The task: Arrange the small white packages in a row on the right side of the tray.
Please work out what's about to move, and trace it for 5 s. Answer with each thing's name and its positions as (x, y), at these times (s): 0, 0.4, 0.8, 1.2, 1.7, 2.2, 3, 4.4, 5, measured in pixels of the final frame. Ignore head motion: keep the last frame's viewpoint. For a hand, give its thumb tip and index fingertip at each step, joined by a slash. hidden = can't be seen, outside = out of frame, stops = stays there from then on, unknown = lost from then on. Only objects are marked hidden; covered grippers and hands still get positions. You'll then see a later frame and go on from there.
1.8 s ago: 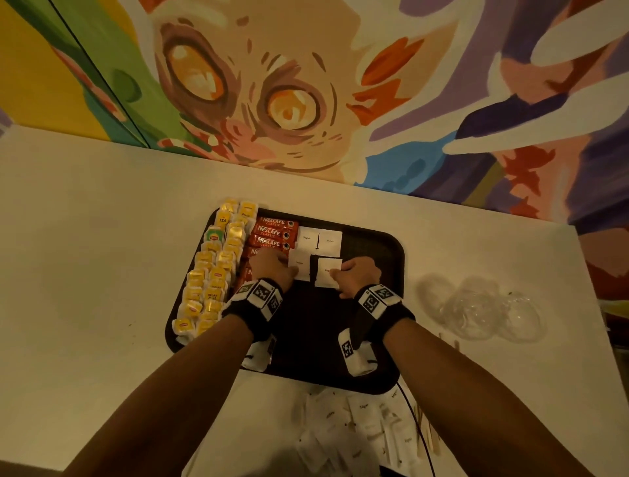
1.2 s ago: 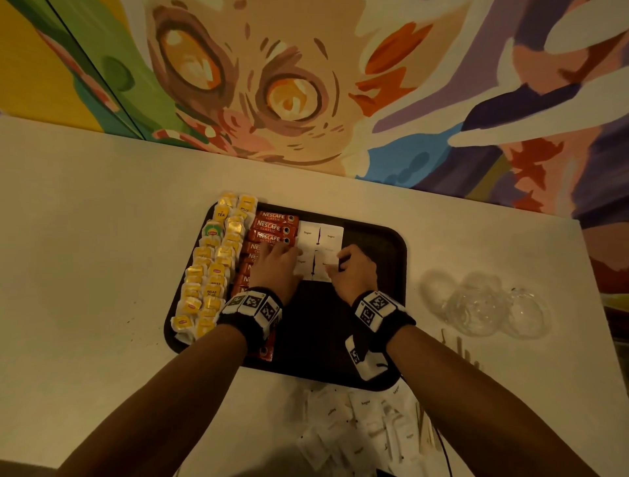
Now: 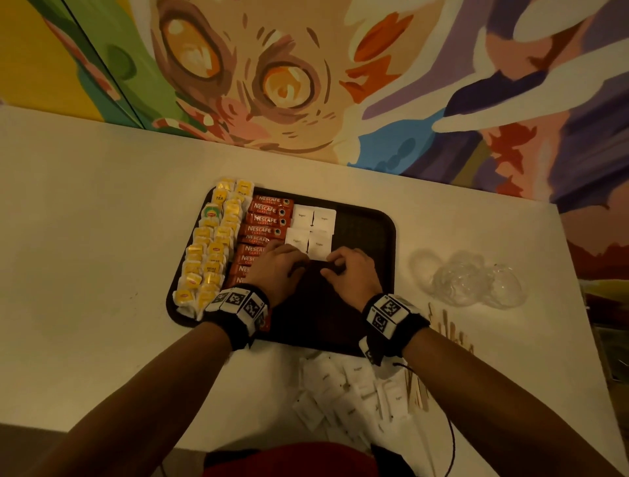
white sugar packet: hidden hidden hidden hidden (302, 351) (277, 333) (280, 297) (302, 216) (305, 216)
white sugar packet: hidden hidden hidden hidden (323, 365) (316, 339) (314, 287) (324, 219) (325, 217)
left hand: (303, 268)/(309, 256) (305, 346)/(310, 338) (329, 382)/(316, 351) (325, 376)/(318, 361) (295, 352)/(289, 348) (283, 343)/(277, 326) (280, 300)/(277, 287) (299, 214)/(291, 209) (300, 219)/(303, 213)
right hand: (323, 270)/(328, 259) (336, 356)/(338, 347) (326, 412)/(340, 387) (330, 397)/(338, 391) (322, 365)/(324, 355) (310, 345)/(316, 317) (318, 297)/(315, 283) (331, 222)/(337, 224) (320, 222)/(337, 219)

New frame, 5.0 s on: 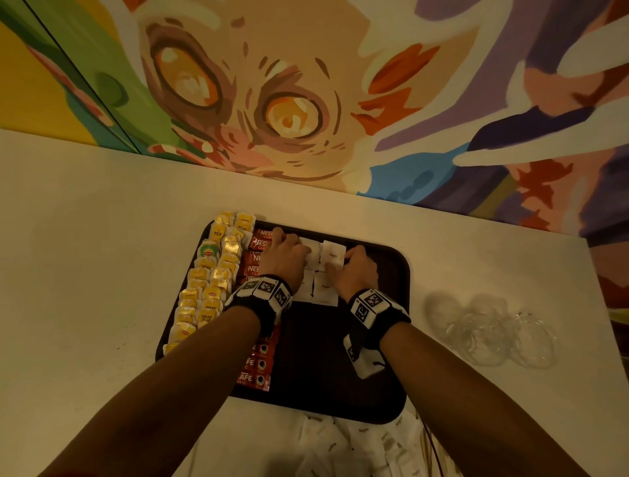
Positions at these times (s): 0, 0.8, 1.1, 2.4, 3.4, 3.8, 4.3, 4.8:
white sugar packet: hidden hidden hidden (282, 399) (291, 317) (297, 317) stops
white sugar packet: hidden hidden hidden (334, 404) (327, 323) stops
left hand: (304, 258)/(308, 250) (312, 384)/(319, 372) (317, 447)/(320, 415) (268, 416)/(265, 397) (279, 319)/(274, 313) (289, 325)/(283, 317) (294, 332)/(299, 309) (298, 334)/(300, 311)
right hand: (327, 262)/(345, 257) (338, 398)/(337, 393) (330, 454)/(341, 434) (335, 405)/(334, 395) (329, 328)/(340, 314) (328, 323)/(337, 315) (324, 331)/(330, 309) (324, 340)/(326, 322)

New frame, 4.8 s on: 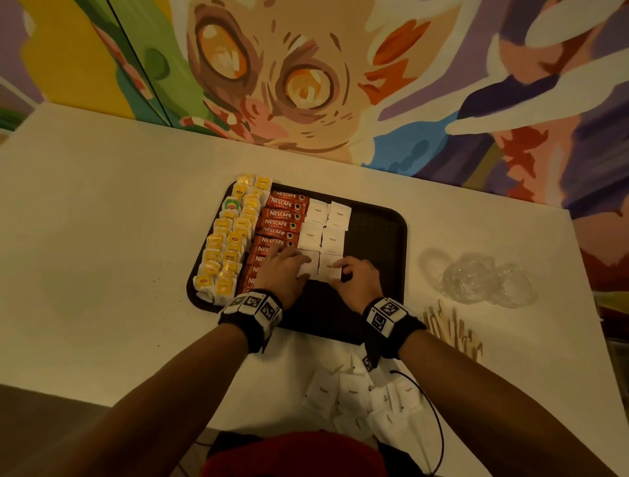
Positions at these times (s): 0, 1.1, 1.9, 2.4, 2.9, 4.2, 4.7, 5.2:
white sugar packet: hidden hidden (301, 330) (297, 295) (302, 294) stops
white sugar packet: hidden hidden (340, 343) (333, 299) (330, 295) (327, 295) stops
left hand: (309, 271)/(311, 253) (327, 407)/(325, 362) (295, 340)/(310, 314) (294, 290)/(285, 274) (299, 280)/(294, 267) (305, 306)/(309, 283) stops
right hand: (331, 279)/(333, 266) (347, 410)/(346, 370) (339, 354)/(337, 343) (335, 304)/(335, 294) (334, 297)/(337, 292) (324, 304)/(338, 298) (326, 309)/(337, 303) (326, 310)/(329, 285)

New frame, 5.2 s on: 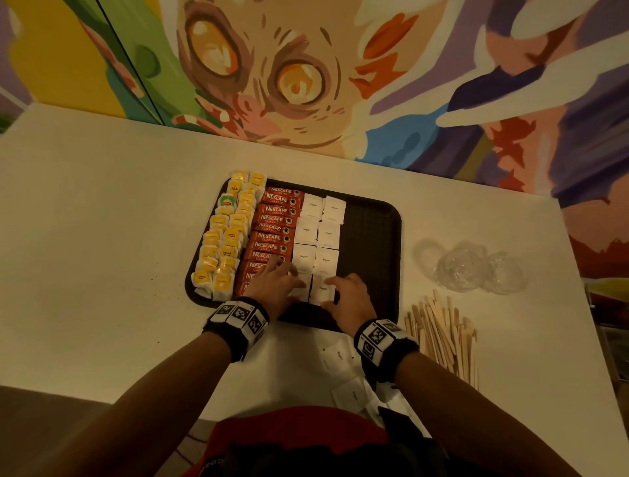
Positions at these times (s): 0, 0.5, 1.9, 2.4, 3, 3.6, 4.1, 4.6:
white sugar packet: hidden hidden hidden hidden (322, 354) (291, 306) (296, 302) (298, 300)
white sugar packet: hidden hidden hidden hidden (358, 353) (333, 310) (319, 304) (319, 302)
left hand: (300, 296)/(306, 281) (301, 295)/(307, 277) (344, 362)/(336, 335) (326, 361)/(315, 333) (317, 354)/(311, 345) (286, 297)/(279, 291) (288, 294)/(287, 278) (294, 298)/(296, 276)
right hand: (324, 302)/(326, 278) (323, 300)/(324, 275) (349, 414)/(347, 375) (344, 395)/(344, 384) (349, 355)/(349, 350) (336, 301)/(340, 290) (326, 299)/(327, 288) (324, 297)/(328, 287)

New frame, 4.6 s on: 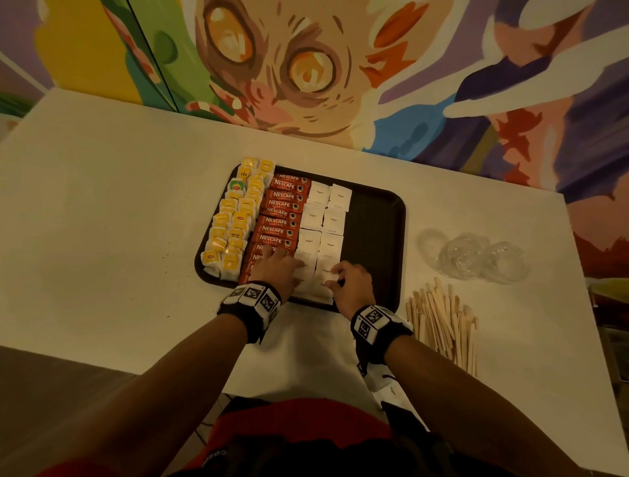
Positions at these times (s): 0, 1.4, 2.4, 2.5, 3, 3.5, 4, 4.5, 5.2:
white sugar packet: hidden hidden hidden (375, 352) (363, 335) (361, 335) (313, 285) (302, 217) (313, 210)
white sugar packet: hidden hidden hidden hidden (419, 375) (417, 364) (380, 300) (349, 235) (338, 217)
left hand: (300, 278)/(302, 258) (373, 341)/(376, 324) (377, 364)/(370, 348) (371, 359)/(365, 345) (354, 337)/(349, 338) (355, 333)/(354, 327) (309, 273)/(312, 277) (292, 218)/(292, 212) (303, 211)/(298, 206)
right hand: (329, 279)/(332, 270) (395, 344)/(395, 331) (398, 362)/(407, 352) (401, 359)/(408, 356) (403, 392)/(407, 353) (400, 366)/(405, 354) (378, 296)/(370, 287) (354, 230)/(354, 223) (346, 219)/(350, 216)

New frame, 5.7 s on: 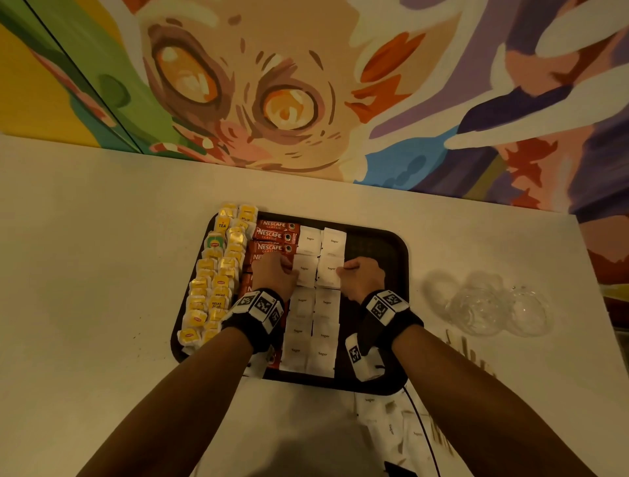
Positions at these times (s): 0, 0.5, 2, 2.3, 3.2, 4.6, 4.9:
white sugar packet: hidden hidden hidden hidden (352, 404) (300, 302) (301, 303)
white sugar packet: hidden hidden (396, 430) (400, 436) (400, 400) (328, 303) (328, 303)
left hand: (296, 269)/(288, 263) (294, 264)/(288, 262) (385, 410)/(357, 397) (378, 423)/(351, 398) (343, 419)/(339, 402) (296, 300)/(284, 300) (298, 301)/(285, 303)
right hand: (338, 267)/(342, 266) (338, 267)/(344, 266) (385, 438)/(383, 410) (383, 457)/(390, 417) (400, 396)/(402, 385) (335, 298)/(343, 288) (337, 302)/(343, 292)

